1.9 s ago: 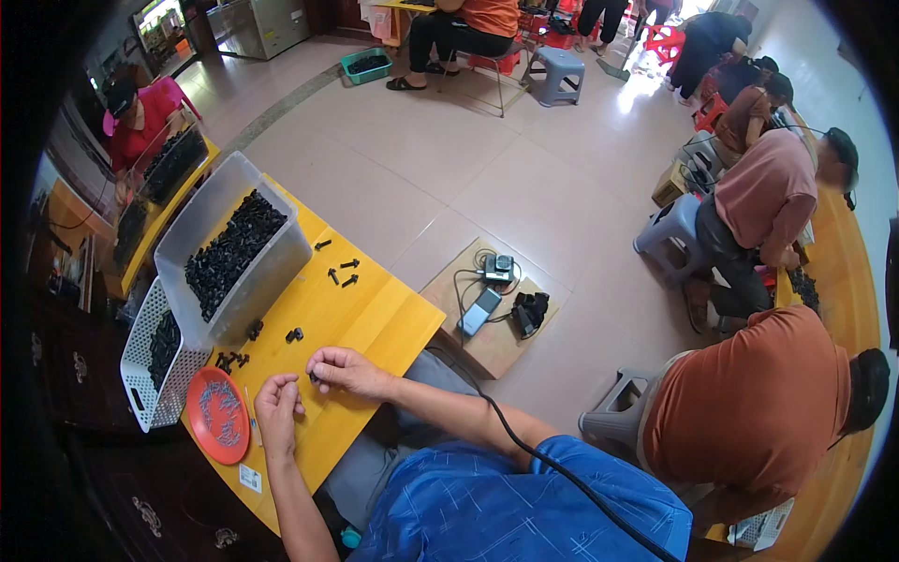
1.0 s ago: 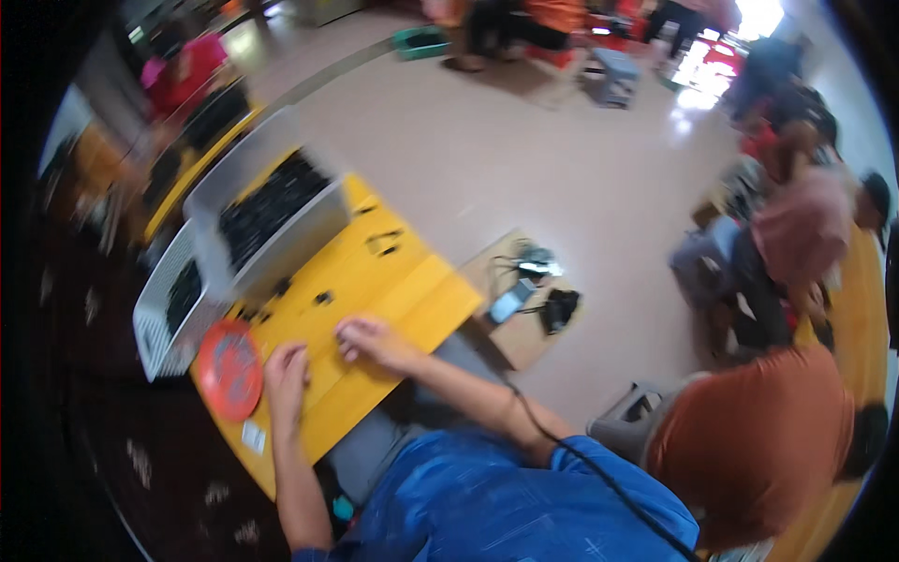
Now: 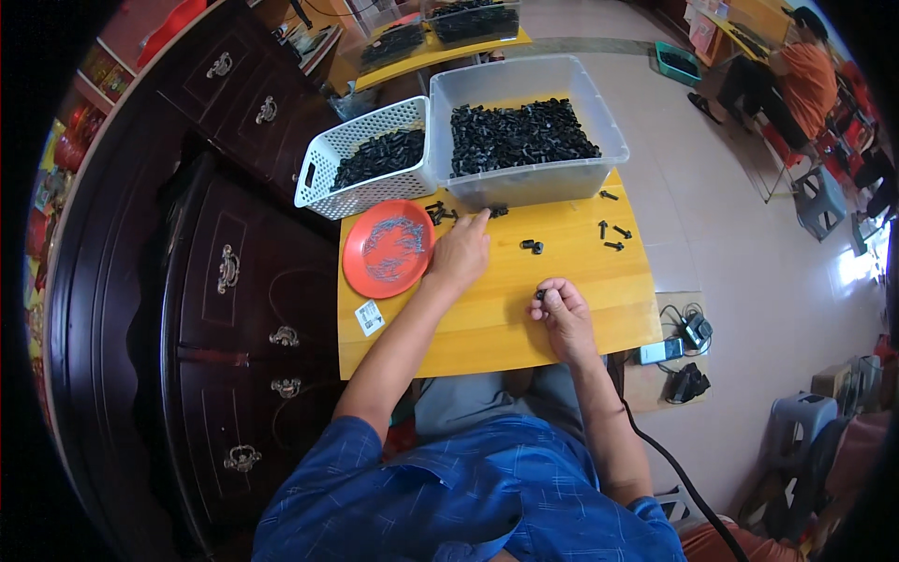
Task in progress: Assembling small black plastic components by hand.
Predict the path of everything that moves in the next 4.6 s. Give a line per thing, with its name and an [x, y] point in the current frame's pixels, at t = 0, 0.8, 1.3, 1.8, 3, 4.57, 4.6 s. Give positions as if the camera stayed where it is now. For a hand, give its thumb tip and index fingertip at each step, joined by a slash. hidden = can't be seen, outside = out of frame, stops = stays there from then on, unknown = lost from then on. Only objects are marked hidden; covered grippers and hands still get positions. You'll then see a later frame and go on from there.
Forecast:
black plastic housing: [541, 295] [531, 291] [524, 288] [526, 288] [522, 296] [515, 300] [513, 299]
left hand: [486, 238]/[484, 213] [479, 226]/[472, 224] [447, 263]/[447, 261] [453, 283]/[456, 281] [514, 292]/[516, 289] stops

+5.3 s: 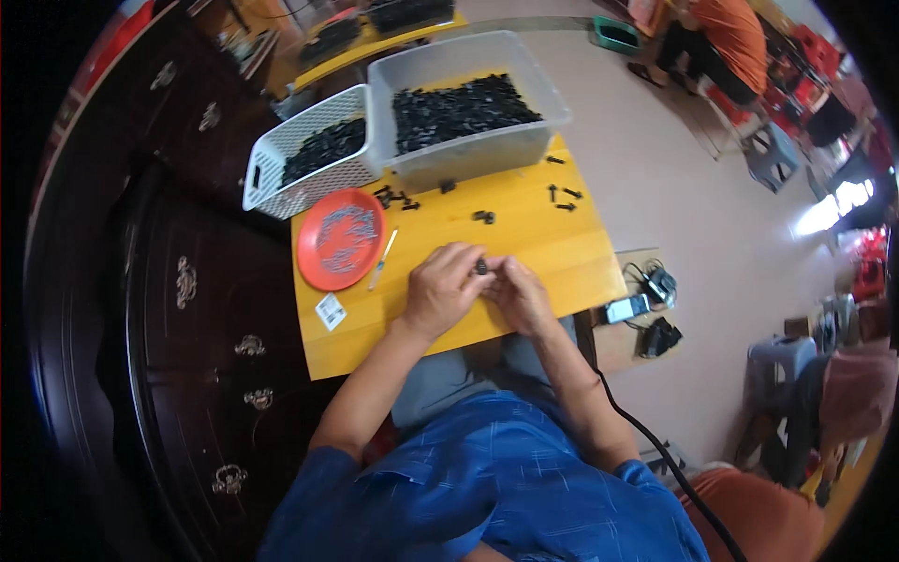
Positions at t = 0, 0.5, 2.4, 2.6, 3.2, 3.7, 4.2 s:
black plastic housing: [489, 218] [489, 218] [489, 218] [490, 217] hidden hidden [525, 243]
left hand: [485, 273]/[477, 251] [495, 273]/[487, 251] [425, 305]/[422, 308] [428, 306]/[423, 310] [424, 307]/[420, 312] [486, 221]/[485, 206] [508, 186]/[511, 183]
right hand: [515, 260]/[488, 265] [514, 258]/[484, 263] [497, 211]/[499, 211] [488, 224]/[491, 211] [492, 235]/[501, 224] [532, 246]/[535, 242] [533, 246]/[532, 240]

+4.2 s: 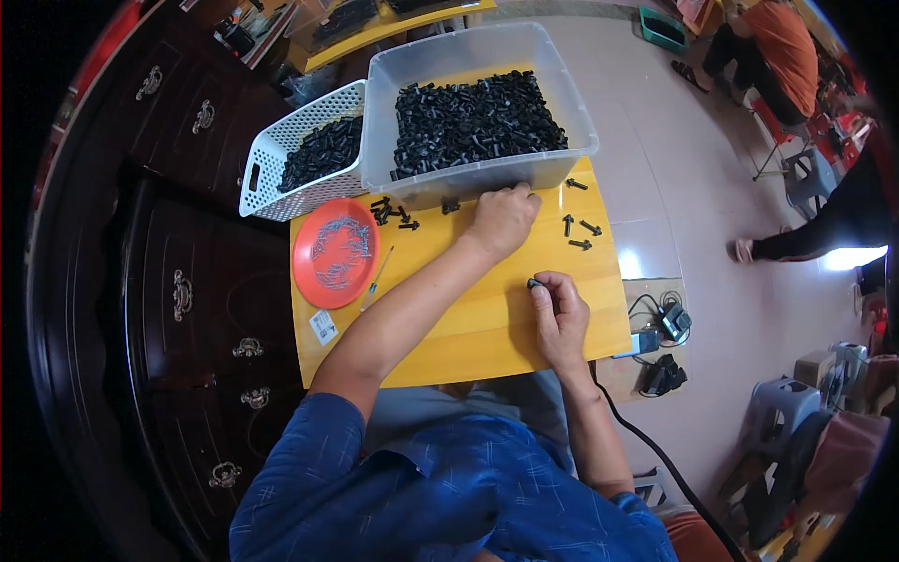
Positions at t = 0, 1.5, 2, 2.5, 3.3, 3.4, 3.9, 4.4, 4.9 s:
black plastic housing: [532, 284] [467, 351] [475, 327] [468, 316] [468, 315] [464, 313] [463, 320] stops
left hand: [526, 209]/[529, 205] [474, 337]/[472, 330] [452, 253]/[444, 222] [454, 229]/[449, 210] [439, 252]/[430, 247] [430, 262]/[426, 254] [455, 315]/[454, 310] stops
right hand: [540, 288]/[541, 280] [490, 330]/[483, 322] [498, 313]/[488, 308] [483, 307]/[476, 303] [481, 303]/[473, 302] [478, 302]/[470, 300] [480, 307]/[473, 302] [476, 311]/[470, 307] [470, 310]/[471, 305]

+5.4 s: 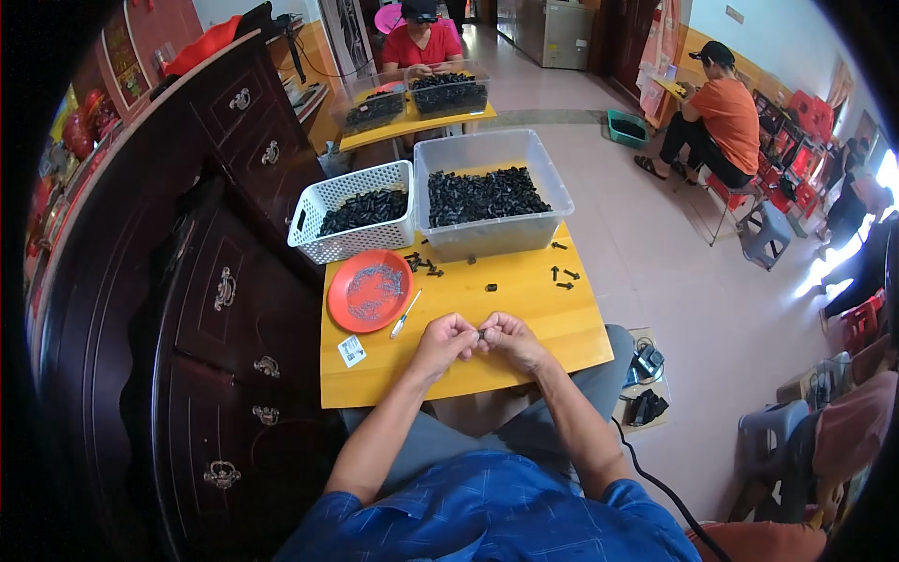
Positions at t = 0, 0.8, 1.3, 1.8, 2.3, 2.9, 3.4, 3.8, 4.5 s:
black plastic housing: [482, 333] [484, 326] [483, 328] [472, 331] [467, 336] [467, 328] [467, 316] [462, 320] [454, 320]
left hand: [476, 333]/[472, 335] [475, 323]/[475, 321] [473, 329]/[473, 328] [465, 330]/[462, 328] [462, 336]/[457, 332] [464, 329]/[459, 328] [465, 326]/[466, 304] [464, 328]/[467, 305] [462, 327]/[460, 308]
right hand: [486, 331]/[486, 332] [492, 325]/[488, 324] [491, 328]/[487, 325] [480, 332]/[476, 332] [475, 334]/[472, 334] [471, 330]/[469, 332] [475, 316]/[468, 318] [469, 320]/[464, 322] [475, 319]/[462, 326]

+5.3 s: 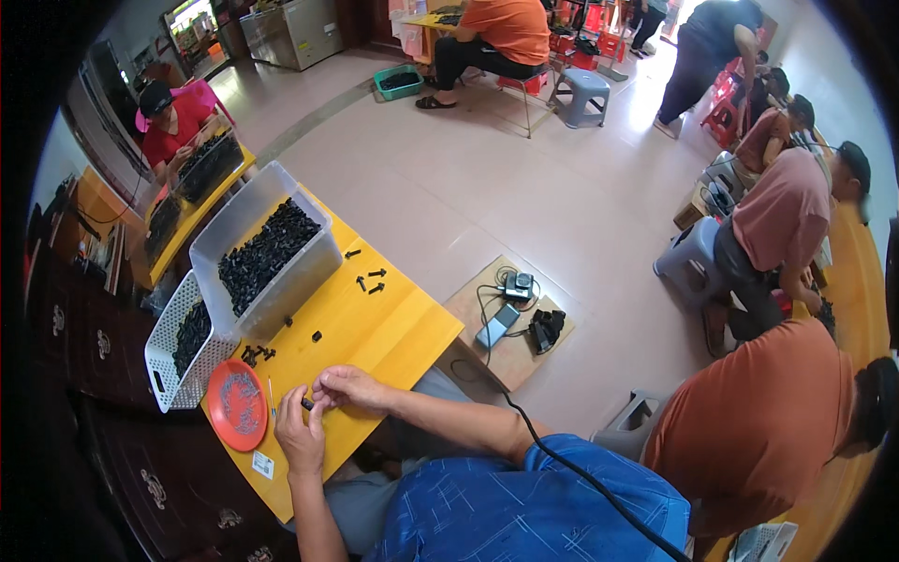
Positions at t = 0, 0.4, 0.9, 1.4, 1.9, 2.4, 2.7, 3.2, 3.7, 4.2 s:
left hand: [317, 405]/[303, 390] [320, 405]/[308, 392] [324, 405]/[311, 396] [325, 408]/[312, 394] [328, 408]/[311, 393] [326, 407]/[311, 393] [325, 413]/[310, 398] [316, 420]/[303, 405] [310, 412]/[294, 400] [276, 418]/[270, 407]

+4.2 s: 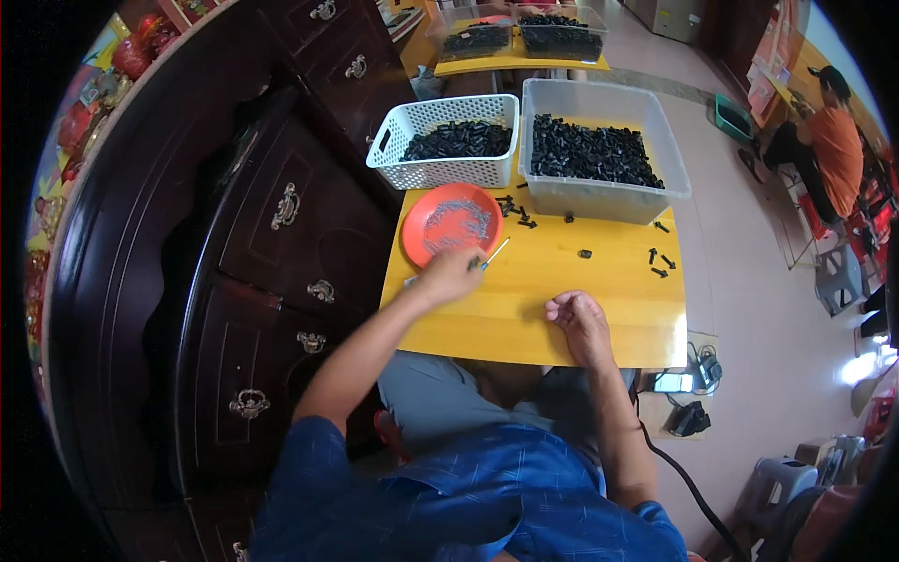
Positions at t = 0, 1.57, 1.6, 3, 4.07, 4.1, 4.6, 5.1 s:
left hand: [479, 270]/[481, 257] [464, 252]/[467, 247] [464, 253]/[467, 247] [479, 256]/[480, 256] [511, 292]/[517, 287] [502, 284]/[506, 284] [453, 242]/[454, 237] [550, 306]/[557, 290]
right hand: [581, 297]/[561, 301] [588, 265]/[589, 260] [586, 266]/[588, 262] [570, 281]/[565, 279] [559, 298]/[555, 305] [563, 295]/[557, 303] [568, 290]/[562, 302] [553, 302]/[545, 310]

